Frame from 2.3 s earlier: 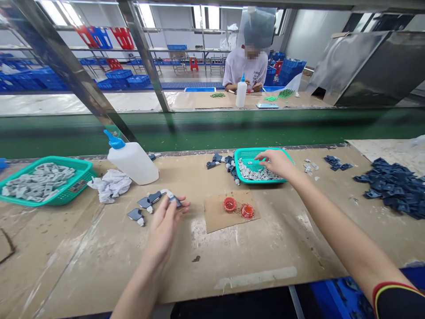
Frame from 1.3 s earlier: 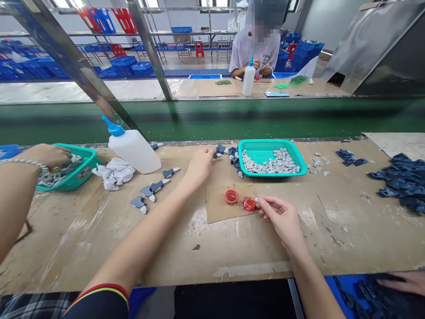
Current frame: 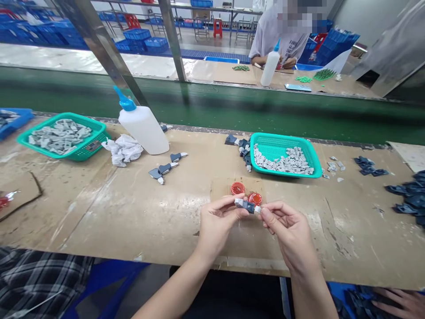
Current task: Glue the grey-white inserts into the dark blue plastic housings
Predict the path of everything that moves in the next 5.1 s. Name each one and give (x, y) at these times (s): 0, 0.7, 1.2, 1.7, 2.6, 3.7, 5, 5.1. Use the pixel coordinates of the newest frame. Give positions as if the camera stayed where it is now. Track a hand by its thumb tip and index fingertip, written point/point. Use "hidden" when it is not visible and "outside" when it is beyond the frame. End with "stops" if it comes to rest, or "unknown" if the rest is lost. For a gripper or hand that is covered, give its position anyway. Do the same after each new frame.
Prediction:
dark blue housing with grey tip: (246, 206) (248, 216) (182, 175) (160, 167) (160, 167) hidden hidden hidden
dark blue housing with grey tip: hidden hidden hidden hidden (236, 151) (191, 169) (247, 214) (249, 216)
small grey-white insert: (258, 210) (253, 220) (181, 176) hidden hidden hidden hidden hidden
small grey-white insert: hidden hidden hidden hidden (294, 164) (258, 198) (252, 218) (253, 220)
left hand: (251, 210)/(245, 195) (252, 226)/(253, 204) (184, 180)/(190, 169) (206, 149)/(217, 135) (239, 163)/(248, 145) (194, 171)/(199, 166) (246, 216)/(245, 203) (246, 218)/(247, 205)
right hand: (260, 209)/(260, 211) (255, 220)/(256, 224) (277, 157)/(274, 157) (252, 152)/(255, 151) (292, 169)/(293, 168) (259, 199)/(260, 200) (253, 219)/(259, 215) (253, 219)/(260, 214)

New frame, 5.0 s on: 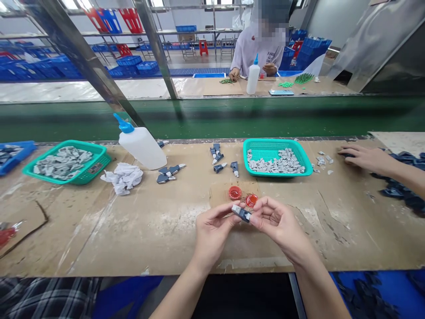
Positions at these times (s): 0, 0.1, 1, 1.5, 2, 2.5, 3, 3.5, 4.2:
dark blue housing with grey tip: (241, 213) (244, 214) (203, 193) (190, 194) (176, 185) (176, 185) (176, 185) (176, 185) hidden
dark blue housing with grey tip: (219, 167) (219, 167) (219, 167) (219, 167) (219, 167) (215, 162) (215, 206) (233, 211) (237, 216)
small grey-white insert: hidden hidden hidden (274, 157) (276, 198) (256, 198) (257, 200) (260, 208) (244, 219)
left hand: (242, 215)/(241, 204) (243, 218)/(243, 206) (206, 195)/(207, 183) (195, 199)/(194, 187) (193, 169)/(195, 158) (216, 169)/(221, 166) (220, 205)/(218, 198) (234, 211)/(232, 205) (247, 226)/(235, 215)
right hand: (249, 217)/(255, 213) (249, 217)/(256, 213) (271, 162)/(270, 160) (274, 158)/(277, 158) (277, 197)/(279, 199) (258, 198)/(259, 200) (257, 198)/(259, 201) (263, 208)/(264, 209) (245, 217)/(250, 221)

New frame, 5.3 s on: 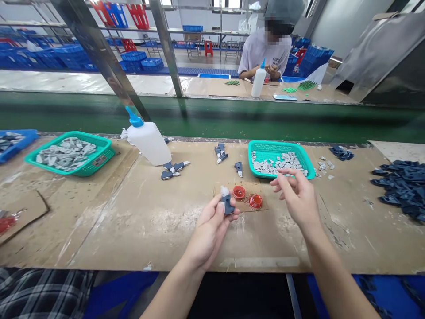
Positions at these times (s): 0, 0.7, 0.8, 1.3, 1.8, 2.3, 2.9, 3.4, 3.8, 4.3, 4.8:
dark blue housing with grey tip: (226, 201) (168, 171) (171, 172) (190, 178) (190, 178) (190, 178) (190, 178) (190, 178) hidden hidden hidden
dark blue housing with grey tip: (222, 157) (222, 157) (222, 157) (223, 153) (215, 168) (218, 202) (249, 207) (251, 218) (239, 198) (178, 168) (174, 168)
small grey-white insert: hidden hidden hidden (276, 190) (263, 200) (260, 199) (259, 210) (253, 221) hidden hidden hidden
left hand: (225, 203)/(231, 194) (170, 176)/(172, 166) (177, 171)/(180, 162) (222, 159)/(226, 154) (213, 174)/(214, 168) (216, 203)/(214, 191) (248, 213)/(242, 205) (250, 222)/(247, 210) (235, 206)/(233, 185) (174, 176)/(183, 166) (215, 153)/(220, 153)
right hand: (278, 177)/(276, 173) (265, 164)/(265, 165) (268, 159)/(267, 161) (279, 191)/(274, 188) (265, 197)/(265, 202) (260, 198)/(261, 202) (262, 208)/(263, 213) (251, 217)/(258, 220) (256, 196)/(254, 201) (269, 162)/(267, 162) (273, 174)/(271, 175)

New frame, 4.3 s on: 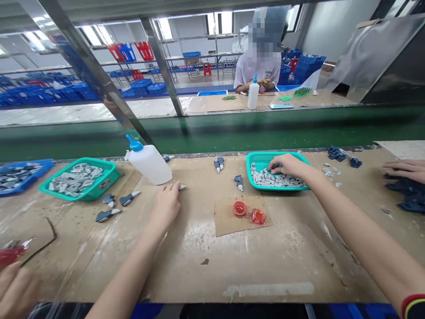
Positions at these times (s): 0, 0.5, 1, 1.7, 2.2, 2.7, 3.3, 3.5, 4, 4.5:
dark blue housing with grey tip: (217, 166) (218, 164) (206, 180) (219, 224) (250, 230) (256, 237) (223, 217) (184, 215) (183, 206) (182, 199)
small grey-white insert: hidden (276, 189) (262, 216) (259, 216) (269, 229) (262, 242) hidden hidden hidden hidden
left hand: (176, 194)/(185, 183) (216, 167)/(221, 167) (202, 178)/(205, 176) (221, 225)/(218, 219) (250, 231)/(246, 223) (257, 240)/(253, 234) (226, 223)/(223, 208) (187, 218)/(186, 207) (195, 179)/(210, 165) (223, 161)/(224, 158)
right hand: (272, 172)/(269, 173) (274, 187)/(274, 188) (261, 213)/(266, 217) (261, 214)/(281, 214) (271, 226)/(294, 228) (260, 237)/(281, 233) (277, 192)/(281, 192) (278, 171)/(275, 169) (270, 174)/(265, 176) (272, 174)/(268, 177)

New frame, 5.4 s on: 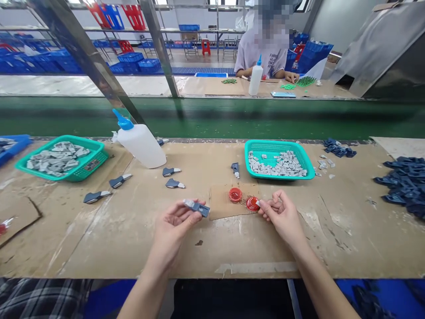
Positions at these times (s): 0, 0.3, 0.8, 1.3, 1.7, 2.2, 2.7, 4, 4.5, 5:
dark blue housing with grey tip: (198, 208) (213, 224) (231, 219) (239, 224) (241, 227) (225, 212) (184, 208) hidden (179, 175) (179, 175)
dark blue housing with grey tip: (235, 169) (235, 169) (235, 169) (235, 169) (235, 169) (235, 169) (235, 169) (206, 159) (201, 193) (235, 216)
small grey-white insert: (258, 203) (255, 203) (262, 211) (246, 227) (246, 231) hidden hidden hidden hidden hidden
small grey-white insert: hidden hidden hidden hidden hidden hidden hidden (258, 202) (256, 203) (267, 210)
left hand: (203, 211)/(199, 202) (214, 227)/(212, 218) (233, 223)/(230, 215) (241, 226)/(240, 213) (242, 231)/(244, 218) (224, 213)/(230, 198) (187, 210)/(190, 198) (206, 158)/(214, 160) (199, 190)/(205, 185) (235, 217)/(230, 206)
right hand: (260, 200)/(276, 204) (255, 201)/(273, 206) (264, 208)/(285, 214) (249, 222)/(269, 224) (246, 229)/(256, 229) (269, 193)/(265, 191) (265, 160)/(263, 156) (259, 202)/(261, 204) (256, 204)/(260, 206) (269, 211)/(271, 216)

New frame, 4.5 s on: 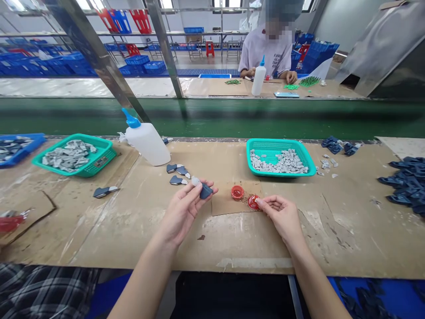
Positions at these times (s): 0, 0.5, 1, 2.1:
dark blue housing with grey tip: (203, 189) (234, 213) (238, 220) (217, 202)
small grey-white insert: (257, 200) (267, 206) (247, 219) hidden
left hand: (202, 185)/(207, 181) (235, 212)/(231, 201) (244, 221)/(239, 209) (219, 204)/(222, 196)
right hand: (257, 201)/(261, 203) (269, 206)/(271, 212) (248, 218)/(254, 224) (248, 215)/(247, 216)

